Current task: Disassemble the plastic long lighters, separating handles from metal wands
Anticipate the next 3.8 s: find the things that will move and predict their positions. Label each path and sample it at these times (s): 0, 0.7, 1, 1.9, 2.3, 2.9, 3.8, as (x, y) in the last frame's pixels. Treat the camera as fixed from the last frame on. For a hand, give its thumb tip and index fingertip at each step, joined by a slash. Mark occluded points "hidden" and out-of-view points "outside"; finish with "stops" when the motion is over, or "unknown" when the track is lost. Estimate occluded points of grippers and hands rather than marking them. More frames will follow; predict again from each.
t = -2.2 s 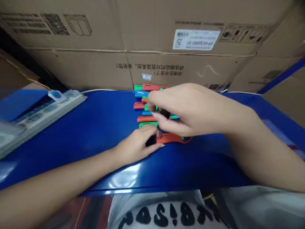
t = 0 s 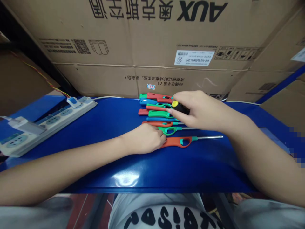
black and yellow screwdriver: (181, 109) (182, 107) (181, 107) (165, 103) (147, 109) (142, 113) (151, 114)
green long lighter: (168, 130) (168, 130) (168, 130) (168, 130) (168, 130) (148, 132) (159, 137)
left hand: (162, 139)/(156, 142) (163, 144)/(159, 144) (165, 140)/(157, 140) (134, 121)/(130, 125) (129, 125)/(125, 131) (149, 140)/(150, 133) (167, 155)/(164, 131)
right hand: (171, 111)/(179, 113) (172, 109)/(182, 110) (169, 108)/(183, 110) (156, 95)/(157, 96) (137, 105)/(141, 109) (141, 114)/(136, 106) (148, 118)/(149, 112)

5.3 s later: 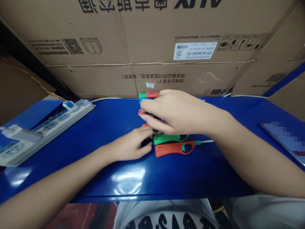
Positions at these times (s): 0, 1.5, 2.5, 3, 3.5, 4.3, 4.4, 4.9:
black and yellow screwdriver: (153, 117) (154, 117) (158, 117) (158, 115) (181, 101) (197, 121) (198, 122) (177, 146)
green long lighter: (175, 137) (165, 140) (174, 139) (178, 137) (177, 134) (160, 110) (160, 94) (147, 129)
left hand: (154, 144)/(158, 141) (158, 146)/(161, 137) (158, 146)/(159, 140) (157, 146)/(159, 140) (157, 138)/(158, 129) (117, 102)/(129, 96) (113, 101)/(129, 98) (120, 108)/(121, 103)
right hand: (144, 118)/(147, 116) (148, 121)/(148, 115) (149, 117)/(150, 113) (151, 121)/(152, 116) (172, 102)/(174, 103) (180, 124)/(178, 124) (181, 117)/(175, 113) (173, 143)/(171, 141)

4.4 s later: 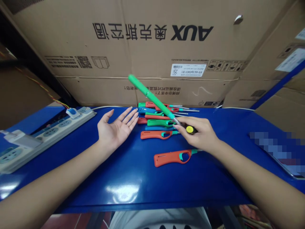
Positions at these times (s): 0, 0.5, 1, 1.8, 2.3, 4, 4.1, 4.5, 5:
black and yellow screwdriver: (192, 130) (173, 154) (177, 148) (187, 137) (186, 135) (233, 128) (228, 127) (192, 115) (148, 124)
orange long lighter: (180, 156) (180, 156) (180, 156) (180, 156) (180, 156) (218, 114) (218, 114) (218, 115) (216, 118)
green long lighter: (159, 105) (145, 137) (145, 128) (157, 116) (157, 125) (215, 116) (214, 116) (213, 117) (209, 118)
orange long lighter: (163, 135) (163, 135) (163, 135) (163, 135) (163, 135) (164, 134) (164, 135) (169, 143) (172, 148)
left hand: (116, 110)/(131, 107) (121, 116)/(123, 112) (118, 116)/(127, 112) (131, 117)/(132, 127) (125, 115)/(132, 122) (149, 138)/(153, 135) (148, 138)/(153, 135) (154, 148)/(157, 141) (158, 156)/(159, 145)
right hand: (177, 126)/(172, 122) (170, 151)/(168, 149) (169, 140)/(165, 138) (176, 131)/(176, 134) (176, 133)/(183, 137) (225, 128)/(229, 129) unknown

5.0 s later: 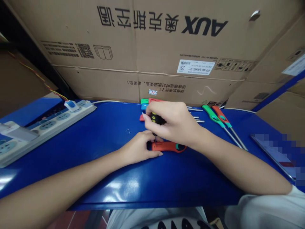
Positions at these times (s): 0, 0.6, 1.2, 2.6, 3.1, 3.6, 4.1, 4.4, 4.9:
black and yellow screwdriver: (156, 122) (155, 123) (152, 131) (155, 131) (154, 129) (155, 131) (157, 129) (160, 130) (162, 127)
orange long lighter: (175, 147) (172, 149) (160, 150) (171, 152) (158, 151) (159, 151) (176, 150) (176, 151) (177, 147)
left hand: (162, 154)/(162, 143) (161, 153)/(165, 144) (161, 151)/(160, 150) (159, 155)/(163, 145) (160, 157)/(162, 147) (160, 156)/(163, 147) (159, 155)/(162, 145) (160, 155)/(163, 144) (161, 155)/(157, 149)
right hand: (147, 117)/(149, 123) (143, 117)/(153, 120) (147, 132)/(148, 124) (150, 133)/(152, 127) (151, 131)/(149, 127) (151, 130)/(145, 124) (153, 132)/(149, 124) (154, 132)/(151, 126) (153, 127)/(148, 123)

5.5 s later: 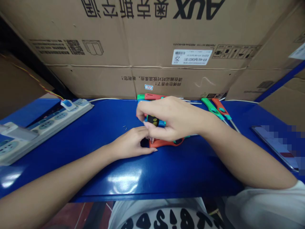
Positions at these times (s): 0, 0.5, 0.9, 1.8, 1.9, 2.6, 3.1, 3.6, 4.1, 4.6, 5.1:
black and yellow screwdriver: (152, 122) (153, 122) (154, 120) (169, 110) (171, 109) (155, 111) (152, 113) (154, 113) (152, 111) (151, 113) (150, 115)
blue long lighter: hidden hidden hidden (167, 130) (170, 133) (167, 133) (167, 133) (167, 133) (167, 133) (168, 133) (169, 137)
left hand: (156, 150)/(155, 142) (157, 149)/(156, 140) (157, 150)/(155, 142) (152, 144)/(149, 145) (153, 143)/(148, 145) (157, 142)/(148, 144) (157, 146)/(147, 147) (125, 115)/(119, 122) (129, 115)/(123, 124) (152, 139)/(159, 131) (153, 146)/(159, 138)
right hand: (147, 125)/(143, 122) (145, 125)/(142, 119) (148, 120)/(143, 117) (162, 110)/(169, 112) (163, 109)/(170, 110) (149, 109)/(151, 110) (147, 111)/(143, 106) (147, 112)/(145, 110) (147, 115)/(146, 112) (145, 115)/(145, 112) (146, 117)/(143, 113)

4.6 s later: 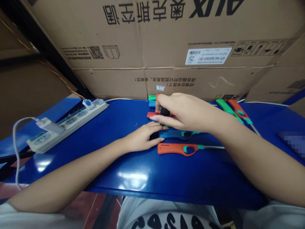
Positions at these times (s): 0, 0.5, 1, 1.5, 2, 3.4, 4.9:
black and yellow screwdriver: (164, 114) (163, 115) (163, 119) (167, 118) (165, 119) (165, 120) (164, 117)
blue long lighter: (182, 134) (183, 139) (183, 141) (184, 141) (183, 142) (185, 141) (185, 141)
left hand: (163, 139)/(170, 132) (164, 146)/(170, 138) (164, 148)/(170, 139) (164, 148)/(169, 141) (164, 148)/(169, 140) (164, 148)/(163, 141) (165, 147)/(163, 141)
right hand: (158, 116)/(158, 112) (159, 118)/(156, 113) (160, 119)/(156, 113) (163, 120)/(160, 120) (161, 123)/(160, 118) (156, 122)/(159, 117) (161, 122)/(154, 114)

